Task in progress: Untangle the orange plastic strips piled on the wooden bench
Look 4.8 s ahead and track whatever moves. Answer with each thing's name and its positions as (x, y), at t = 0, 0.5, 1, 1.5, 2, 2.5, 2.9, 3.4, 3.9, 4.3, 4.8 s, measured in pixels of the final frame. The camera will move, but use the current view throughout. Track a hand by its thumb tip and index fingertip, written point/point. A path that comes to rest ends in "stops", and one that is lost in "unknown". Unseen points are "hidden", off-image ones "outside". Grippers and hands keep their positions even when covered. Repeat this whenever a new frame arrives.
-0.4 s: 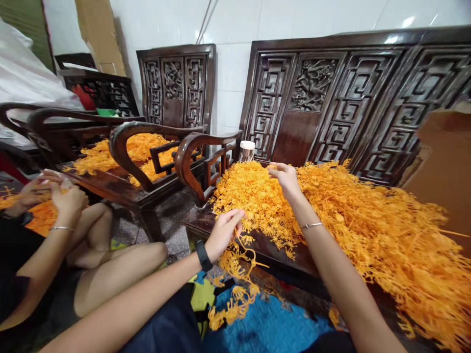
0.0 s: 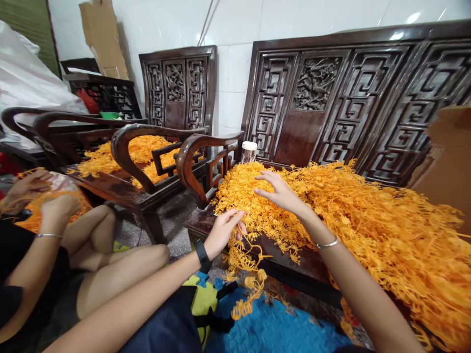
orange plastic branched strip: (245, 267) (226, 271) (236, 271) (238, 294) (246, 269) (242, 266) (246, 268) (245, 269) (246, 269) (229, 265) (225, 273)
left hand: (247, 212)/(247, 220) (249, 210)/(251, 221) (247, 199)/(250, 209) (259, 221)/(263, 235) (250, 218)/(254, 219) (250, 216)/(253, 217) (252, 219)/(255, 217) (250, 218)/(255, 215) (249, 216)/(253, 213) (248, 217)/(248, 218) (247, 211)/(249, 209)
right hand: (255, 190)/(254, 182) (248, 202)/(251, 203) (247, 185)/(249, 187) (293, 156)/(291, 153) (266, 179)/(260, 174) (264, 184)/(259, 180) (295, 180)/(291, 180) (304, 182)/(304, 183) (264, 200)/(262, 205) (250, 216)/(252, 215) (273, 181)/(275, 181)

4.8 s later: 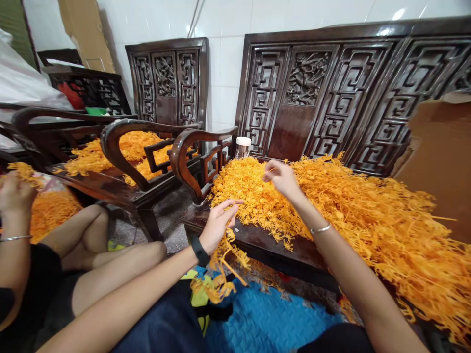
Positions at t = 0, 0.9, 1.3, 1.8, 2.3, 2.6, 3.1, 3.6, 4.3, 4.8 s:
orange plastic branched strip: (221, 263) (238, 252) (239, 252) (244, 268) (236, 264) (242, 257) (247, 262) (246, 296) (231, 247) (234, 251)
left hand: (241, 204)/(243, 202) (229, 203)/(233, 195) (236, 206)/(229, 191) (245, 214)/(235, 216) (238, 212)/(240, 216) (232, 210)/(248, 214) (242, 240)/(260, 228) (264, 286)/(257, 284) (239, 218)/(237, 216) (244, 214)/(236, 213)
right hand: (266, 174)/(267, 174) (247, 176)/(245, 177) (240, 222)/(240, 222) (244, 212)/(244, 216) (262, 172)/(262, 175) (256, 175)/(270, 159) (251, 179)/(249, 170) (255, 186)/(253, 182) (244, 221)/(235, 218) (243, 222)/(242, 217)

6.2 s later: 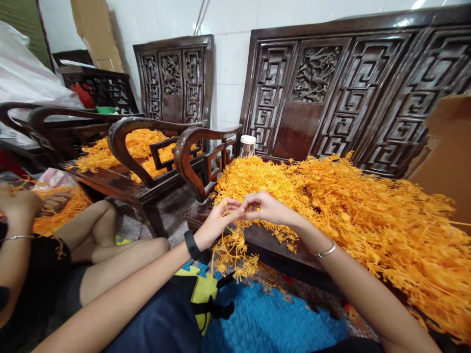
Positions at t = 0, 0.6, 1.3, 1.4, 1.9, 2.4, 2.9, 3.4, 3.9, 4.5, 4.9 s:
orange plastic branched strip: (234, 248) (237, 246) (247, 265) (248, 262) (241, 253) (239, 248) (245, 245) (247, 236) (252, 245) (240, 244) (245, 238)
left hand: (245, 212)/(242, 208) (246, 213)/(237, 210) (262, 220)/(259, 232) (261, 221)/(261, 231) (251, 212)/(253, 217) (248, 206)/(247, 215) (246, 203)/(242, 209) (245, 199)/(245, 203) (250, 202)/(253, 198) (244, 203)/(246, 195) (232, 194)/(243, 192)
right hand: (241, 219)/(241, 216) (244, 209)/(239, 204) (284, 155)/(286, 153) (293, 147)/(296, 144) (276, 166)/(277, 162) (272, 168)/(271, 166) (245, 207)/(243, 207) (244, 192)/(245, 195) (274, 156)/(274, 158) (264, 175)/(267, 151) (247, 191)/(247, 192)

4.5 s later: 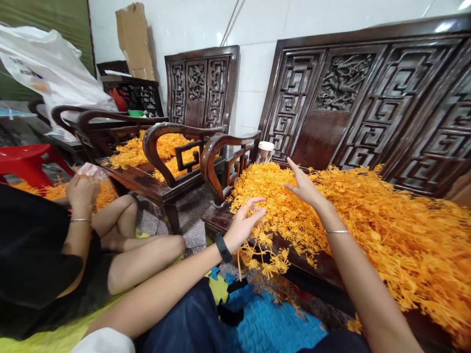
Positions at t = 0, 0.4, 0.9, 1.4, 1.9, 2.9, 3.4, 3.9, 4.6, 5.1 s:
orange plastic branched strip: (261, 251) (266, 245) (268, 249) (268, 252) (272, 262) (267, 251) (268, 249) (268, 255) (271, 261) (268, 266)
left hand: (266, 210)/(268, 202) (254, 200)/(264, 199) (266, 200)/(276, 206) (275, 207)/(273, 223) (280, 216)/(281, 234) (262, 198)/(276, 212) (263, 203)/(275, 207) (267, 204)/(274, 217) (277, 207)/(283, 225) (286, 219)/(289, 217)
right hand: (285, 183)/(289, 159) (271, 199)/(269, 200) (261, 214)/(266, 212) (274, 206)/(278, 205) (307, 167)/(310, 167) (279, 193)/(282, 198) (273, 221)/(272, 221) (274, 229)/(271, 224) (279, 222)/(281, 218) (306, 179)/(310, 181)

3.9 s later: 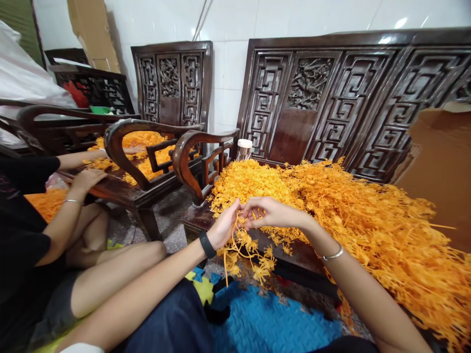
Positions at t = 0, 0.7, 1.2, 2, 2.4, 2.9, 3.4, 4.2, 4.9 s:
orange plastic branched strip: (245, 250) (248, 256) (245, 261) (240, 252) (243, 246) (251, 241) (243, 244) (243, 241) (242, 238)
left hand: (243, 200)/(250, 213) (251, 203)/(259, 219) (260, 213)/(265, 211) (243, 220)/(253, 210) (246, 205)/(253, 200) (245, 199)/(252, 191) (259, 213)/(256, 206) (260, 216)/(259, 215) (251, 212)/(254, 214)
right hand: (250, 224)/(247, 219) (254, 217)/(256, 213) (277, 173)/(281, 175) (268, 177)/(266, 165) (255, 186)/(253, 186) (253, 227)/(257, 226) (256, 213)/(264, 207) (249, 208)/(255, 208) (248, 201)/(257, 205)

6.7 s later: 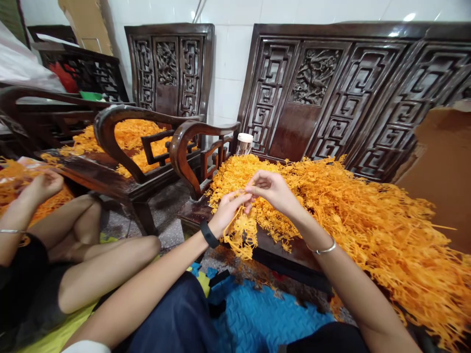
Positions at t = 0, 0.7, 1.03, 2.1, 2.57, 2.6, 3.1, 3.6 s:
orange plastic branched strip: (241, 230) (246, 230) (258, 246) (243, 228) (242, 231) (242, 231) (238, 233) (238, 233)
left hand: (252, 196)/(253, 201) (255, 194)/(256, 197) (268, 208)/(271, 195) (253, 203)/(251, 192) (250, 209)/(253, 204) (250, 209)/(253, 205) (261, 204)/(253, 199) (262, 208)/(254, 207)
right hand: (245, 189)/(252, 188) (254, 189)/(257, 188) (283, 162)/(285, 162) (260, 212)/(255, 196) (260, 197)/(251, 186) (259, 200)/(251, 190) (254, 198)/(252, 192) (257, 204)/(248, 197)

